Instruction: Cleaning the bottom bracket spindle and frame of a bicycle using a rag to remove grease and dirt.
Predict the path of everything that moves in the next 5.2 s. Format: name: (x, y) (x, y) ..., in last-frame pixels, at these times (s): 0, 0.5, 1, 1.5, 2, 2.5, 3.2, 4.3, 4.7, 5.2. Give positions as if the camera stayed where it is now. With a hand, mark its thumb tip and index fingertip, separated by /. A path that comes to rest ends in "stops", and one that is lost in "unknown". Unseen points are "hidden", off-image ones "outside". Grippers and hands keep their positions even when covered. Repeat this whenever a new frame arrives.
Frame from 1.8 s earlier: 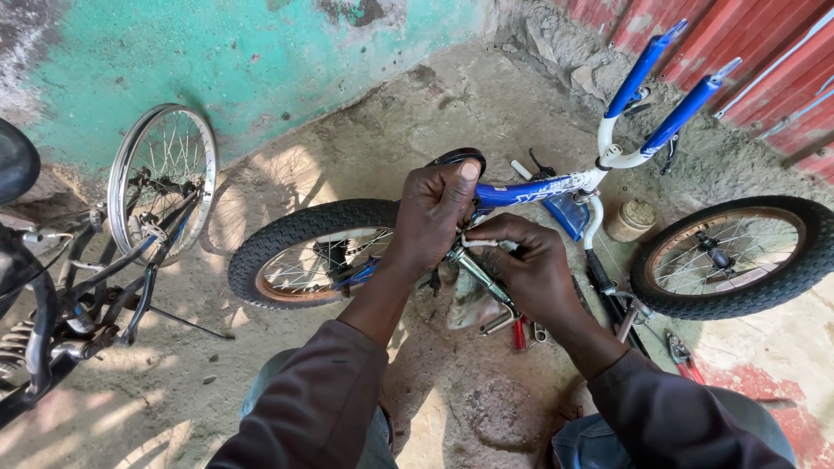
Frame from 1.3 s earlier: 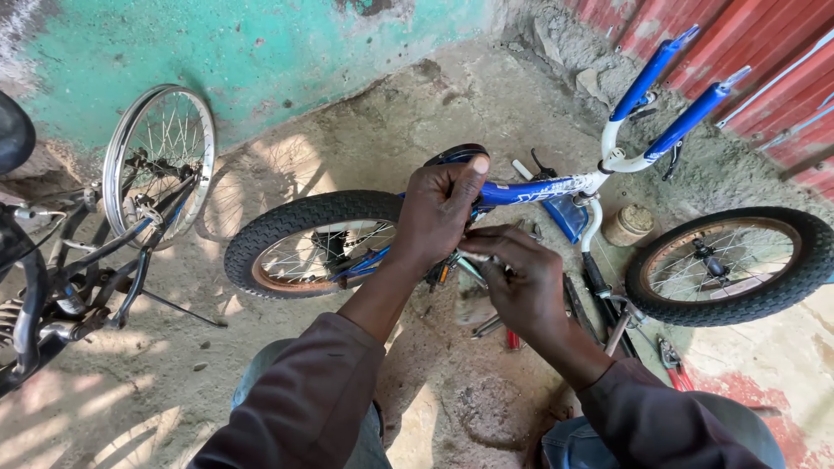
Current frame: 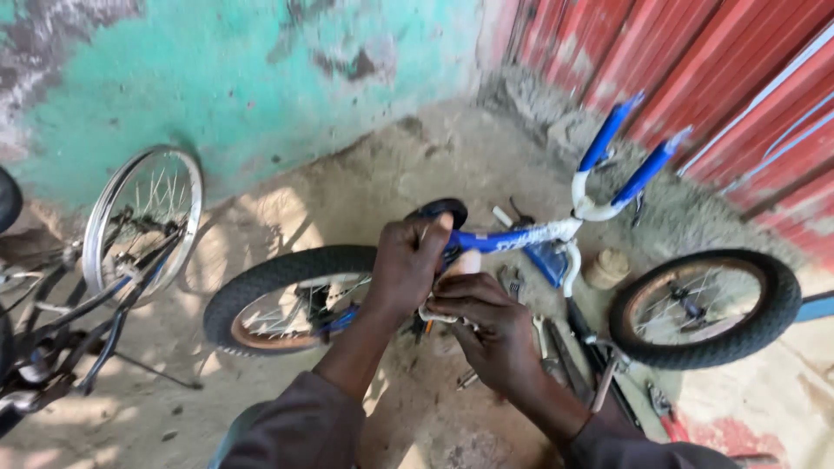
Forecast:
chrome one-piece crank with black chainring: (433, 313) (435, 287) (440, 273) (435, 264) (434, 259) (439, 262) (432, 264) (430, 254) (438, 256) (444, 268)
grease-stained white rag: (448, 313) (443, 342) (452, 331) (467, 316) (488, 283) (470, 315) (443, 331) (479, 309) (499, 270) (471, 300)
left hand: (447, 204)/(431, 254) (410, 193)/(404, 244) (389, 193)/(396, 224) (378, 197)/(413, 226) (364, 229)/(408, 236) (364, 232)/(413, 239) (354, 214)/(404, 238) (365, 208)/(403, 228) (390, 203)/(422, 220) (419, 221)/(413, 236)
right hand: (446, 302)/(434, 294) (454, 277)/(452, 276) (466, 277)/(461, 269) (473, 275)/(470, 261) (486, 257)/(480, 247) (476, 282)/(453, 278) (450, 288)/(438, 288) (500, 261)/(487, 263) (524, 229)/(511, 216) (464, 263)/(450, 259)

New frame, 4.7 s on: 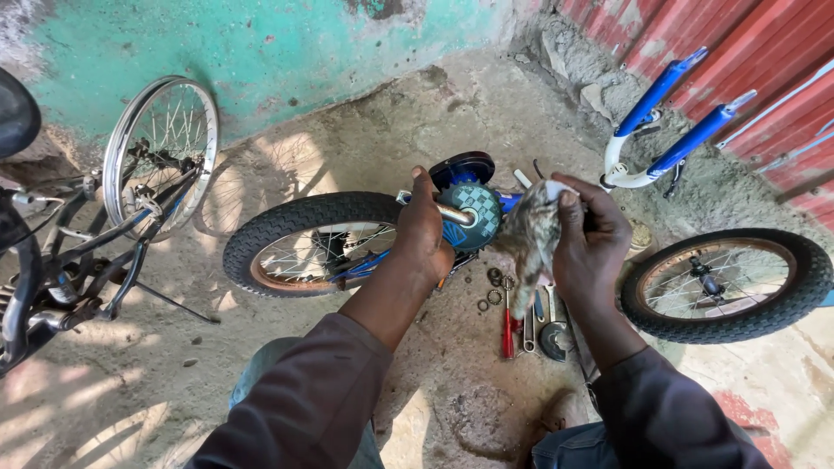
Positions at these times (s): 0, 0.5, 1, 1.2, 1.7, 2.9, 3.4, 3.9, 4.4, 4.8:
chrome one-piece crank with black chainring: (465, 218) (469, 230) (478, 236) (478, 242) (495, 232) (483, 237) (502, 238) (496, 224) (499, 214) (505, 227)
grease-stained white rag: (532, 237) (499, 265) (505, 262) (513, 265) (554, 235) (507, 265) (506, 275) (514, 256) (527, 258) (552, 265)
left hand: (421, 155)/(451, 178) (449, 178)/(439, 195) (453, 211)/(451, 217) (454, 218)/(452, 220) (466, 210)/(460, 210) (471, 171)/(471, 195) (478, 178)/(478, 189) (491, 205)/(487, 207) (527, 213)/(494, 206) (524, 230)/(500, 208)
right hand: (564, 195)/(551, 180) (496, 226)/(480, 221) (513, 215)/(510, 199) (494, 215)/(497, 194) (595, 201)/(578, 200) (481, 216)/(495, 207) (533, 195)/(513, 212) (530, 202)/(547, 180) (545, 191)/(545, 179) (540, 206)/(537, 194)

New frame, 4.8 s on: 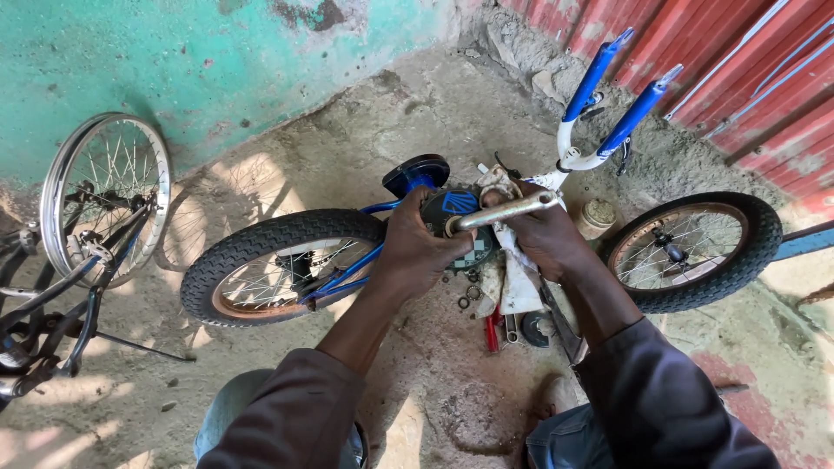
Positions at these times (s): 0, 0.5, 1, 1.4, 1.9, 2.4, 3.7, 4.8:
chrome one-piece crank with black chainring: (457, 227) (452, 215) (459, 231) (467, 242) (464, 253) (422, 198) (400, 208) (405, 210)
grease-stained white rag: (511, 258) (508, 254) (487, 213) (558, 201) (516, 222) (523, 216) (454, 250) (431, 236)
left hand: (476, 227)/(450, 209) (468, 219)/(437, 178) (468, 247)/(453, 187) (475, 252)/(471, 189) (464, 262)/(474, 200) (409, 182)/(406, 163) (319, 173)/(375, 172) (325, 177)/(385, 172)
right hand: (491, 202)/(487, 190) (511, 180)/(505, 203) (486, 221)/(486, 219) (552, 184)/(545, 186) (493, 231)/(495, 210) (559, 149)/(539, 181) (465, 263)/(463, 260) (435, 234)/(443, 217)

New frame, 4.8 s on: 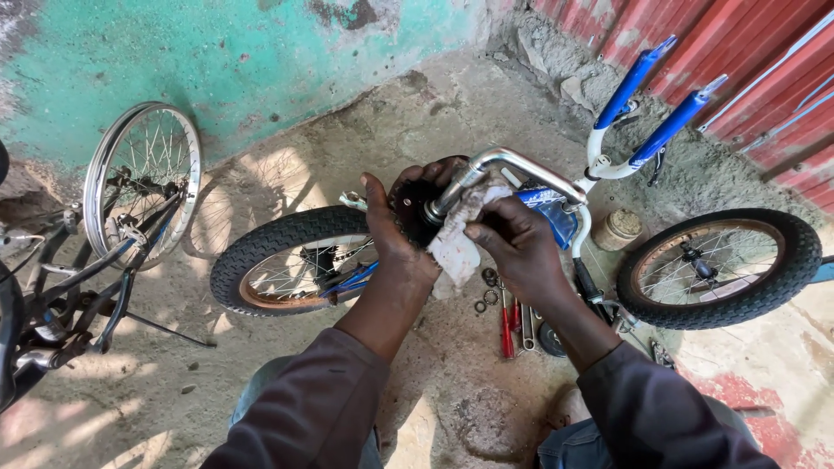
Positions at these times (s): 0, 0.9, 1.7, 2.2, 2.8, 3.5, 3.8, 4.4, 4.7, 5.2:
chrome one-piece crank with black chainring: (437, 210) (451, 235) (452, 225) (461, 235) (449, 223) (449, 222) (445, 222) (450, 223) (438, 217) (449, 218)
grease-stained white rag: (463, 237) (489, 253) (478, 249) (497, 257) (502, 223) (481, 277) (484, 277) (474, 285) (476, 267) (478, 262)
left hand: (359, 174)/(419, 171) (390, 182)/(448, 192) (398, 173)/(452, 186) (397, 180)/(455, 191) (376, 182)/(434, 182) (375, 183)/(431, 183) (373, 182)/(428, 183) (375, 186)/(429, 186) (358, 185)/(412, 182) (367, 178)/(420, 180)
right hand: (467, 235)/(475, 219) (482, 254)/(489, 232) (463, 236)/(459, 231) (495, 246)/(494, 239) (507, 235)/(506, 200) (472, 226)/(466, 219) (465, 234)/(463, 228) (462, 237)/(461, 234) (456, 244)/(445, 229) (456, 243)/(448, 233)

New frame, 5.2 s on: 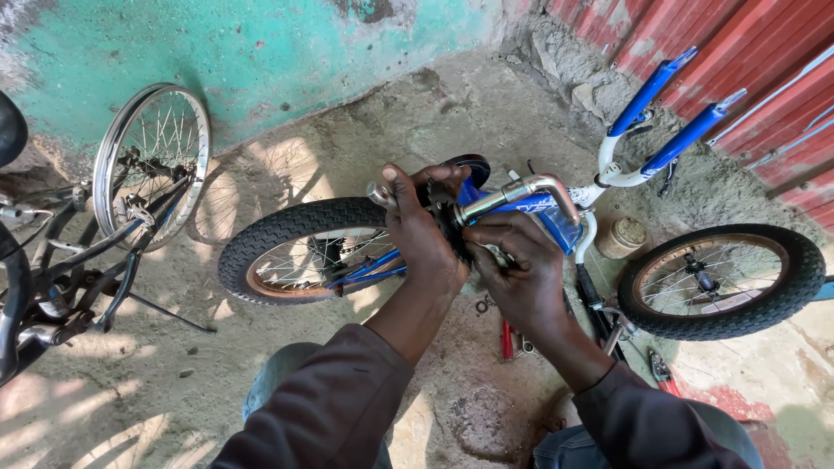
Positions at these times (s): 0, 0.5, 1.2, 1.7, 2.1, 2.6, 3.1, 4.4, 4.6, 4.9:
chrome one-piece crank with black chainring: (464, 215) (461, 216) (463, 213) (457, 210) (462, 212) (439, 209) (464, 214) (487, 227) (464, 215) (458, 213)
grease-stained white rag: (493, 259) (488, 252) (483, 253) (479, 254) (488, 240) (465, 276) (478, 281) (494, 298) (482, 272) (479, 270)
left hand: (385, 170)/(437, 175) (392, 174)/(441, 180) (397, 165)/(452, 170) (409, 163)/(451, 174) (416, 164)/(455, 182) (358, 164)/(418, 170) (420, 164)/(465, 179) (508, 203)/(514, 197) (420, 167)/(468, 183) (379, 161)/(437, 175)
right hand: (471, 240)/(465, 229) (472, 232)/(473, 225) (471, 231)/(476, 223) (469, 231)/(468, 224) (470, 228)/(463, 219) (474, 238)/(471, 227) (474, 235)/(473, 225) (490, 221)/(492, 216) (473, 232)/(469, 226) (474, 238)/(464, 232)

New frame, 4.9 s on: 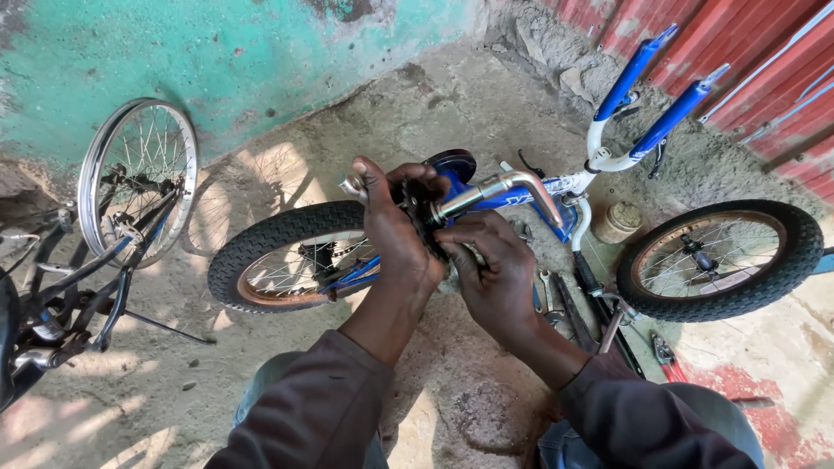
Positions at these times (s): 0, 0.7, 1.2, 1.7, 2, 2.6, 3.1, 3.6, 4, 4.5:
chrome one-piece crank with black chainring: (438, 211) (431, 210) (429, 208) (428, 209) (428, 207) (421, 212) (433, 214) (410, 200) (414, 205) (462, 218)
grease-stained white rag: (459, 268) (465, 283) (494, 249) (505, 264) (469, 250) (449, 279) (450, 314) (464, 288) (476, 275) (479, 277)
left hand: (353, 164)/(414, 174) (348, 163)/(408, 175) (351, 178)/(407, 179) (349, 181)/(407, 181) (350, 182)/(412, 183) (340, 185)/(396, 188) (379, 166)/(429, 185) (326, 159)/(389, 169) (332, 175)/(395, 177) (411, 165)/(436, 186)
right hand: (453, 236)/(441, 231) (454, 237)/(466, 235) (492, 205)/(501, 174) (477, 212)/(484, 197) (482, 230)/(451, 221) (462, 257)/(431, 237) (465, 268)/(439, 241) (486, 239)/(466, 221) (482, 226)/(469, 205) (495, 192)/(475, 210)

